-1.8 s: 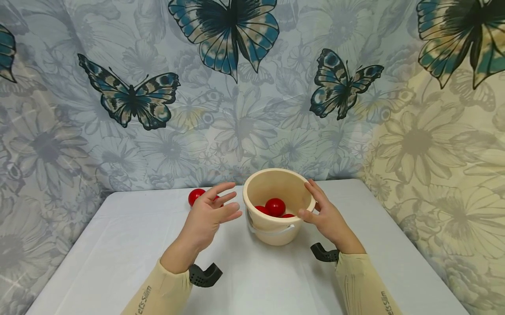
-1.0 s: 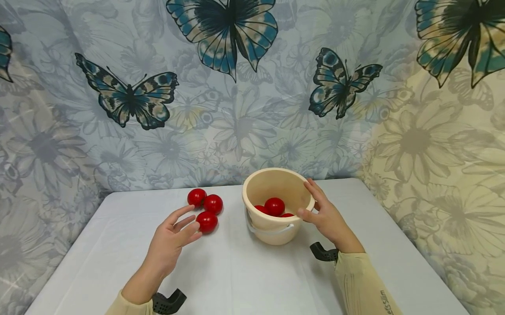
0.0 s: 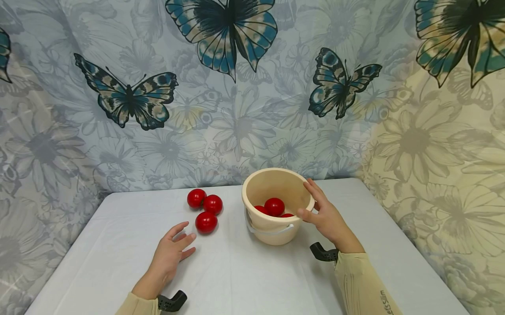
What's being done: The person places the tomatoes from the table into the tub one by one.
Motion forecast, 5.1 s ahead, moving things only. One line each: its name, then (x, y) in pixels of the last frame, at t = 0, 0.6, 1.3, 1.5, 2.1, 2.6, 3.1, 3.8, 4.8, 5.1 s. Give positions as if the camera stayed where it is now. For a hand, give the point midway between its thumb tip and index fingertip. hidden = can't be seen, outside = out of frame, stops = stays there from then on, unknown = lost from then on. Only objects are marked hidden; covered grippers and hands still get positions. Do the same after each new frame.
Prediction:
red tomato: (207, 223) (207, 223) (207, 223) (207, 223) (207, 223) (207, 223) (208, 223) (210, 223) (211, 208) (214, 204)
left hand: (197, 229) (202, 225) (206, 219) (208, 219) (212, 216) (214, 216) unknown

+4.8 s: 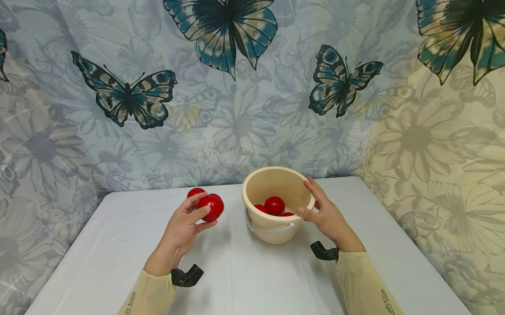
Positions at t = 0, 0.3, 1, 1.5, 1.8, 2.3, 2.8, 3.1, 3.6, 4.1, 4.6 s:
red tomato: (211, 207) (213, 204) (222, 193) (232, 186) (237, 185) (245, 182) (249, 181) (254, 181) (263, 182) (262, 201) (262, 201)
left hand: (215, 200) (218, 196) (226, 185) (238, 178) (244, 177) (252, 174) (257, 172) (262, 172) (271, 173) stops

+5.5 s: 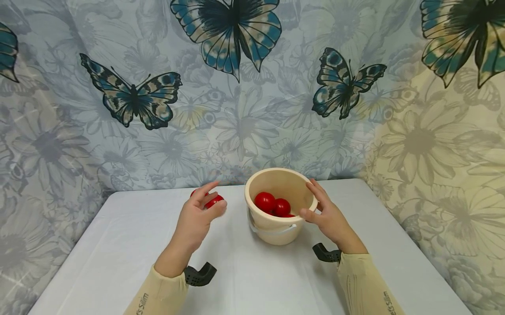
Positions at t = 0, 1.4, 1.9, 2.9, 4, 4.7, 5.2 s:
red tomato: (195, 192) (195, 192) (195, 192) (195, 192) (196, 197) (188, 194) (183, 190)
left hand: (229, 192) (188, 211) (197, 201) (204, 195) (201, 196) (191, 193) (186, 189)

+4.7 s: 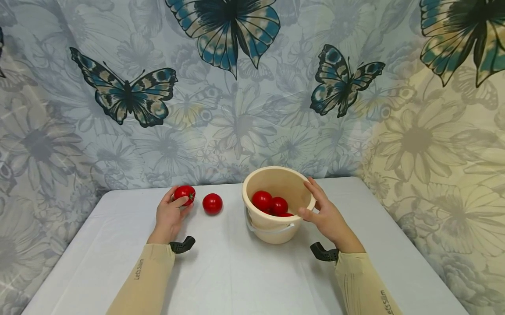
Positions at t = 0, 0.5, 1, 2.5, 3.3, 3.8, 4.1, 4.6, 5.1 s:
red tomato: (185, 195) (180, 192) (184, 187) (227, 172) (249, 174) (261, 179) (268, 180) (273, 183) (292, 202)
left hand: (188, 192) (183, 188) (186, 181) (231, 164) (255, 167) (269, 171) (276, 174) (282, 176) (283, 177)

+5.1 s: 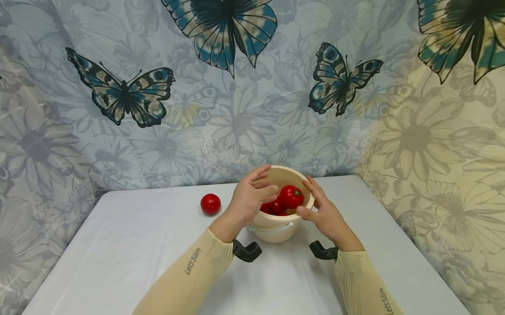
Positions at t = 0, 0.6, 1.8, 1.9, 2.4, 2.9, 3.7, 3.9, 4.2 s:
left hand: (281, 176) (283, 181) (206, 210) (202, 211) (201, 213) (204, 204) (212, 197) (214, 197) (219, 197)

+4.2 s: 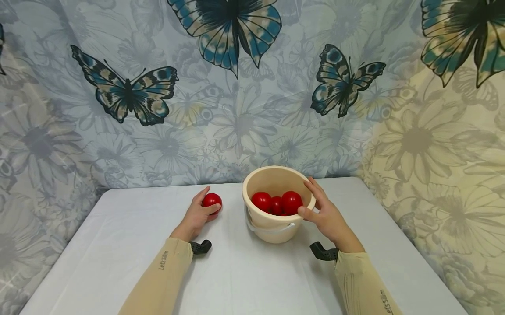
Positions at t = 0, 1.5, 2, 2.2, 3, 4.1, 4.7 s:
red tomato: (212, 203) (206, 204) (211, 195) (217, 191) (246, 177) (269, 184) (277, 209)
left hand: (220, 197) (212, 196) (218, 187) (225, 182) (256, 170) (282, 178) (281, 180)

